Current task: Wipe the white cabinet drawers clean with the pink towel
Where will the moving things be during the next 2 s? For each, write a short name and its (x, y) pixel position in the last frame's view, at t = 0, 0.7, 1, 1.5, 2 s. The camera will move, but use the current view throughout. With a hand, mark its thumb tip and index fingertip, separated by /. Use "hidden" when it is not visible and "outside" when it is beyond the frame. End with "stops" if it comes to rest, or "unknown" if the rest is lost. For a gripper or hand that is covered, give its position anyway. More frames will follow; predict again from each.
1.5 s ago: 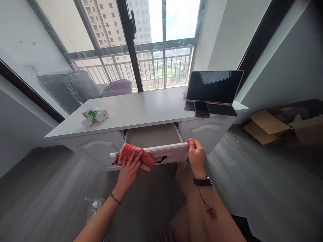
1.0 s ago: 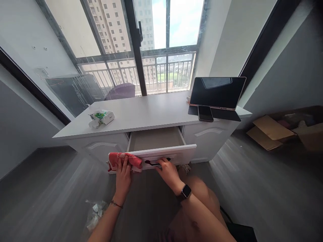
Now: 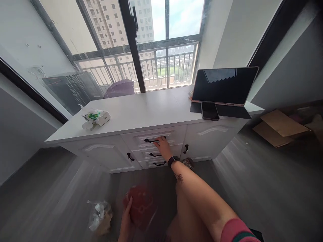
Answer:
pink towel: (140, 205) (141, 209) (141, 209) (141, 208) (147, 210)
white drawer with black handle: (156, 153) (156, 153) (156, 153) (157, 153) (159, 168)
left hand: (135, 199)/(132, 192) (136, 202)/(134, 196) (135, 203)/(132, 196) (135, 202)/(133, 195) (141, 201)/(141, 197)

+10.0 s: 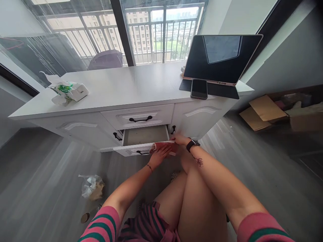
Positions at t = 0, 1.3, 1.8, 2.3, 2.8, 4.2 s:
pink towel: (164, 147) hidden hidden (134, 148) (104, 175) (117, 183)
white drawer with black handle: (144, 151) (144, 149) (144, 149) (145, 148) (144, 148) (144, 133)
right hand: (170, 143)/(171, 142) (171, 141)/(169, 141) (169, 140)/(168, 140) (164, 141)/(167, 140) (146, 153)/(144, 150) (133, 151)/(133, 143)

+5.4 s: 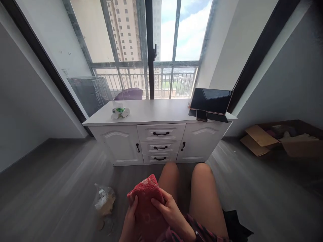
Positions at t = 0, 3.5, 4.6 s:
pink towel: (147, 204) (156, 168) (168, 140)
white drawer with black handle: (161, 132) (163, 158) (164, 156)
left hand: (139, 195)/(142, 192) (153, 163)/(149, 158) (172, 142)/(172, 143)
right hand: (152, 200)/(149, 196) (165, 162)/(164, 160) (169, 161)/(165, 156)

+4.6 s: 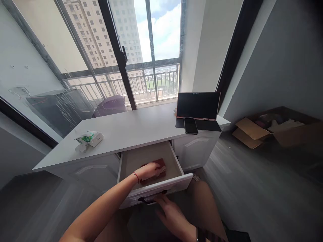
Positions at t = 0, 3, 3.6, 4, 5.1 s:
right hand: (159, 209)/(152, 202) (169, 181)/(166, 180) stops

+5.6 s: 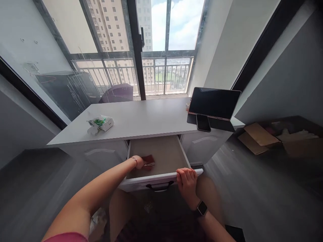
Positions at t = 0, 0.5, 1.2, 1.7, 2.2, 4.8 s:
pink towel: hidden (142, 173) (106, 199) (137, 183) (161, 172) (170, 180)
white drawer with black handle: (159, 182) (159, 183) (157, 174) (158, 174) (158, 174) (153, 172)
right hand: (179, 174)/(176, 173) (176, 176)/(176, 173) (171, 169)/(173, 164) (192, 163)/(188, 160) (197, 161)/(188, 160) (191, 160)/(189, 162)

